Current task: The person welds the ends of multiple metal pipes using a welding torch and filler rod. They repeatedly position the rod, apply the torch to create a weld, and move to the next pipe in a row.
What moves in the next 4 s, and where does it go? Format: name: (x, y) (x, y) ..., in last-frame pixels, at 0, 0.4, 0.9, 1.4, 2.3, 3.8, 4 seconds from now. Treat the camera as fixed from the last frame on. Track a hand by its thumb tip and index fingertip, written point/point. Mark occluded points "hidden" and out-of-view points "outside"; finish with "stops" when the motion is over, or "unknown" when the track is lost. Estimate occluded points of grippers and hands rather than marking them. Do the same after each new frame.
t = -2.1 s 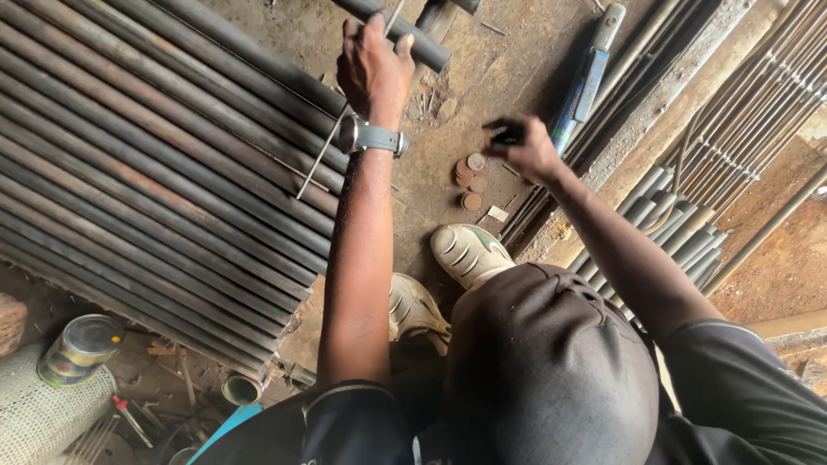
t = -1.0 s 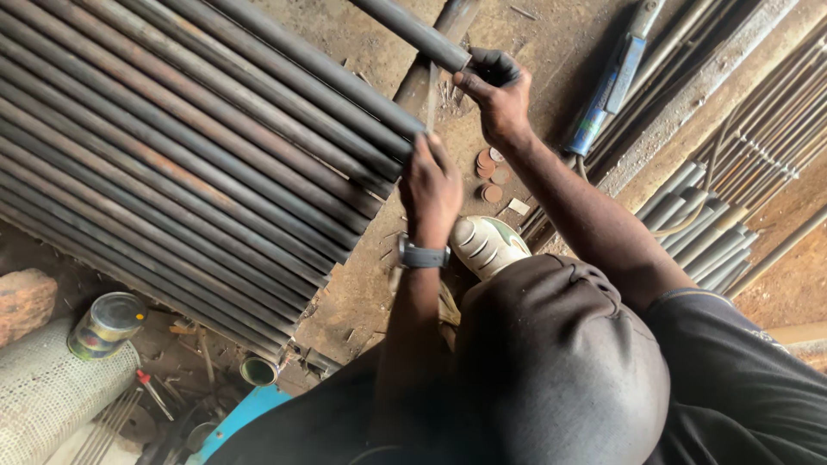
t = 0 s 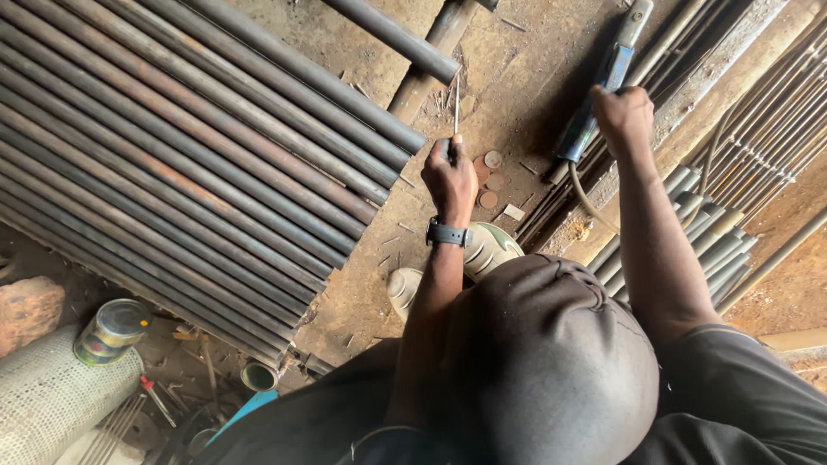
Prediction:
blue electrode holder (welding torch): (605, 84) (693, 178) (617, 232) (606, 226) (616, 228) (611, 214) (608, 211)
thin metal filler rod: (456, 119) (458, 126) (459, 117) (462, 116) (464, 115) (361, 116) (362, 118)
dark gray metal pipe: (394, 35) (394, 35) (394, 35) (394, 35) (394, 35) (450, 22) (451, 23)
small rusty metal disc: (457, 74) (457, 74) (457, 74) (457, 74) hidden (484, 51) (485, 52)
left hand: (457, 136)/(461, 146) (458, 138)/(462, 147) (458, 136)/(462, 147) (461, 136)/(466, 148) (465, 142)/(466, 149) outside outside
right hand: (605, 91)/(618, 98) (687, 190)/(676, 160) (628, 248)/(649, 207) (612, 255)/(632, 208) (610, 267)/(640, 214) (612, 251)/(641, 200) (616, 247)/(635, 196)

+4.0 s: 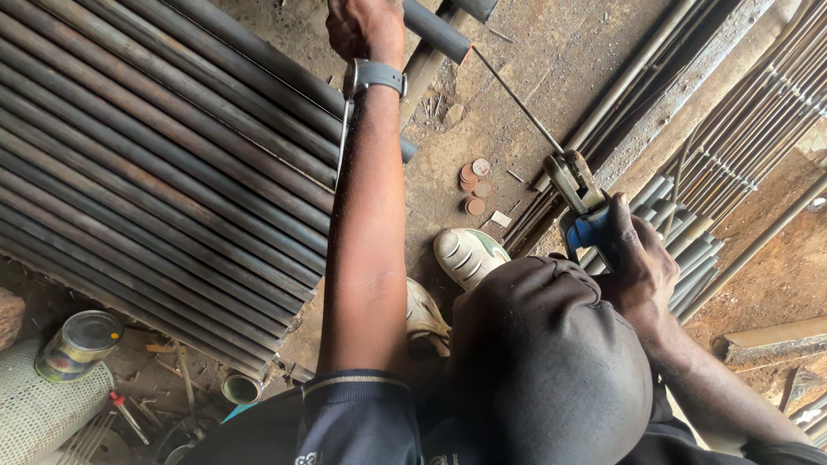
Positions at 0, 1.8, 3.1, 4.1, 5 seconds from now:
blue electrode holder (welding torch): (589, 213) (604, 90) (596, 90) stops
thin metal filler rod: (345, 123) (291, 167) (332, 127) (444, 145) (437, 138)
dark gray metal pipe: (430, 26) (444, 48) stops
dark gray metal pipe: (280, 65) (329, 110) (394, 61) (398, 68) (385, 59)
left hand: outside (349, 129)/(306, 99) (397, 56)/(364, 31) (447, 174)/(443, 168) (436, 156)/(436, 156)
right hand: (600, 247)/(617, 197) (557, 137)/(554, 125) (442, 103)/(450, 84) (440, 107)/(450, 86) (595, 91)/(603, 104)

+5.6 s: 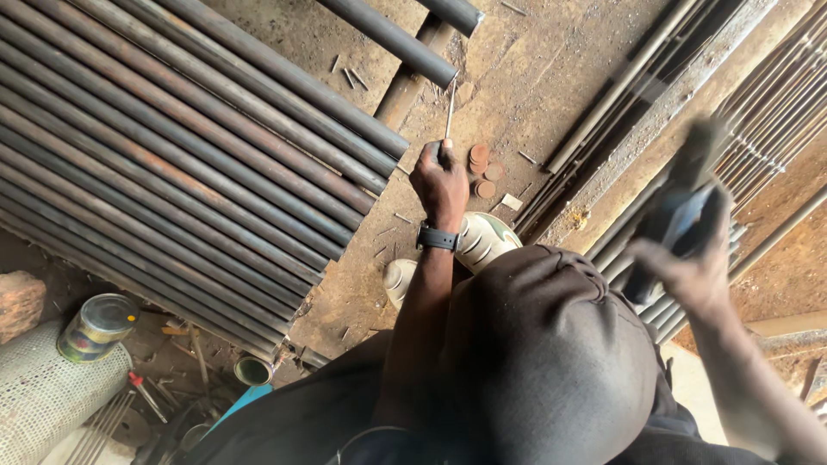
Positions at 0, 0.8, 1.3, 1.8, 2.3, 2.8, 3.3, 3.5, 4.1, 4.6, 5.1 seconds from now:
blue electrode holder (welding torch): (678, 207) (599, 226) (599, 225) (610, 222) (624, 218) (609, 226) (603, 221) (603, 222) (622, 217) (631, 90) (594, 68)
thin metal filler rod: (448, 124) (449, 125) (451, 122) (452, 124) (387, 115) (395, 87) (394, 95) (395, 97) (395, 100) (362, 98) (278, 107)
dark gray metal pipe: (392, 37) (392, 37) (392, 37) (392, 37) (400, 35) (420, 26) (422, 28) (421, 27) (416, 26) (423, 29) (423, 29)
small rusty metal disc: (454, 81) (454, 81) (454, 81) (454, 81) (455, 69) (466, 58) (470, 62) (470, 63) hidden hidden hidden
left hand: (446, 143)/(447, 146) (447, 142)/(448, 145) (448, 144)/(452, 151) (454, 139)/(453, 149) (394, 36)/(365, 40) outside/(361, 2) outside/(361, 2) outside/(363, 2) outside/(351, 2) outside (328, 115)/(284, 110)
right hand: (631, 246)/(687, 186) (583, 267)/(632, 203) (577, 270)/(632, 199) (583, 261)/(650, 195) (587, 264)/(665, 195) (586, 258)/(648, 200) (594, 256)/(633, 201) (589, 258)/(624, 202) (593, 238)/(658, 184) (625, 76)/(644, 55) (503, 137)/(502, 123)

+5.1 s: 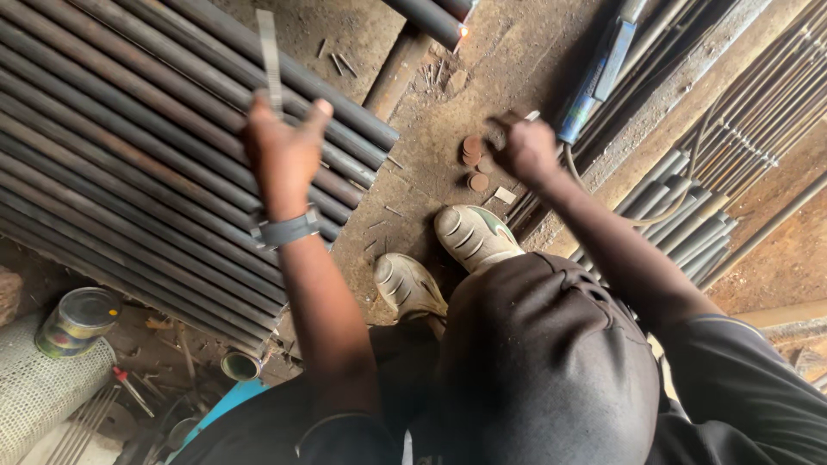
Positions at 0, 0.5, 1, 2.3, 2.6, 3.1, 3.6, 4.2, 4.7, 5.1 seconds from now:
blue electrode holder (welding torch): (602, 70) (602, 70) (602, 70) (602, 70) (602, 70) (602, 70) (602, 67) (627, 216) (593, 216) (593, 213)
thin metal filler rod: (274, 90) (318, 139) (349, 107) (404, 158) (433, 135) (432, 126) (439, 115) (438, 119) stops
dark gray metal pipe: (291, 71) (320, 72) (383, 29) (368, 39) (364, 43) (369, 41) (372, 31) stops
small rusty metal disc: hidden (474, 152) (492, 118) (435, 79) (433, 84) (437, 82) stops
left hand: (326, 101)/(280, 94) (369, 97)/(319, 80) (400, 52)/(366, 16) (427, 165)/(428, 165) (438, 153)/(437, 154) (438, 136)/(438, 150) (441, 132)/(447, 140) (442, 133)/(450, 147) stops
right hand: (503, 130)/(503, 116) (479, 147)/(481, 143) (492, 121)/(491, 101) (436, 88)/(441, 73) (434, 89)/(438, 76) (443, 89)/(449, 70) (603, 73)/(601, 80) (599, 247)/(654, 182) (577, 256)/(625, 192) (577, 258)/(621, 195)

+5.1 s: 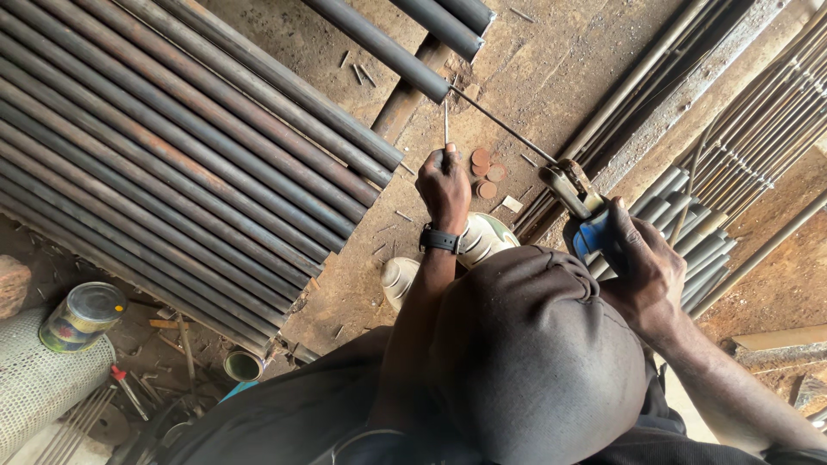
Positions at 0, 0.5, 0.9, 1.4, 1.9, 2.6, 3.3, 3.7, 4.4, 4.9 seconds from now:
blue electrode holder (welding torch): (592, 223) (598, 222) (596, 222) (611, 221) (613, 227) (585, 221) (584, 219) (643, 172) (607, 86) (595, 82)
thin metal filler rod: (447, 132) (448, 131) (448, 131) (448, 131) (383, 108) (372, 98) (380, 99) (378, 97) (324, 98) (263, 99)
dark gray metal pipe: (284, 80) (284, 80) (284, 80) (284, 80) (284, 80) (284, 80) (284, 80) (284, 80) (284, 80) (289, 129)
left hand: (451, 146)/(457, 157) (452, 143)/(456, 155) (454, 146)/(459, 160) (449, 138)/(449, 151) (382, 38)/(377, 43) (382, 6)/(355, 37) (386, 12)/(361, 33) (378, 4)/(351, 31) unknown
right hand: (576, 269)/(619, 207) (576, 267)/(624, 201) (584, 268)/(625, 203) (580, 261)/(644, 196) (602, 257)/(645, 207) (592, 245)/(606, 203) (596, 263)/(607, 214) (600, 210)/(693, 156) (565, 133)/(578, 104) (475, 165)/(478, 158)

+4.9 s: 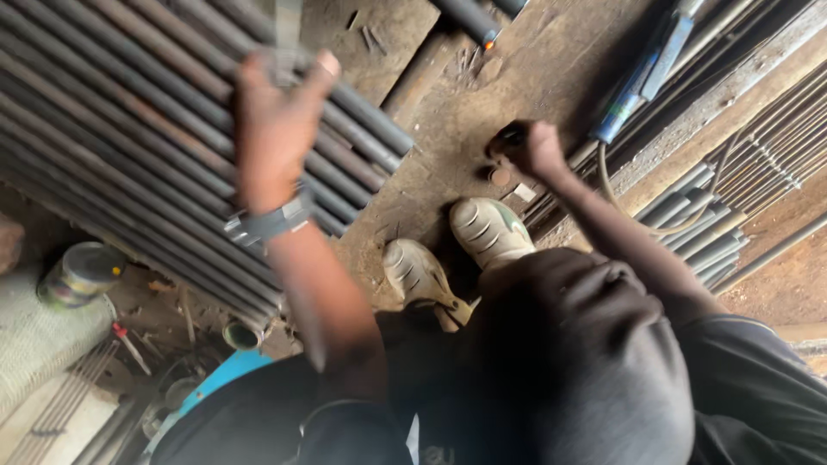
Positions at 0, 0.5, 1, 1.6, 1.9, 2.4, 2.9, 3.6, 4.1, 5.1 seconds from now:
blue electrode holder (welding torch): (649, 70) (649, 70) (649, 70) (649, 70) (649, 70) (649, 70) (649, 70) (671, 70) (652, 239) (615, 227)
thin metal filler rod: (287, 45) (348, 118) (346, 98) (368, 95) (409, 126) (448, 124) (452, 125) (452, 117) (457, 116) hidden
dark gray metal pipe: (323, 78) (368, 52) (392, 30) (391, 25) (395, 29) (384, 29) (391, 26) (403, 22) stops
small rusty metal disc: hidden (506, 160) (484, 128) (459, 78) (460, 84) (458, 85) (460, 83) (462, 82) (462, 82) hidden
left hand: (332, 62)/(313, 69) (398, 53)/(350, 42) (399, 23)/outside (402, 39)/(361, 6) (413, 140)/(405, 136) (452, 151)/(444, 139) (455, 137)/(453, 144) (451, 136)/(451, 142) (457, 133)/(457, 139) (462, 131)/(464, 142)
right hand: (498, 142)/(502, 135) (513, 160)/(524, 157) (470, 132)/(474, 112) (452, 94)/(462, 79) (454, 92)/(460, 80) (454, 93)/(463, 79) (455, 91)/(462, 76) (711, 71)/(694, 59) (617, 267)/(688, 215) (587, 265)/(640, 205)

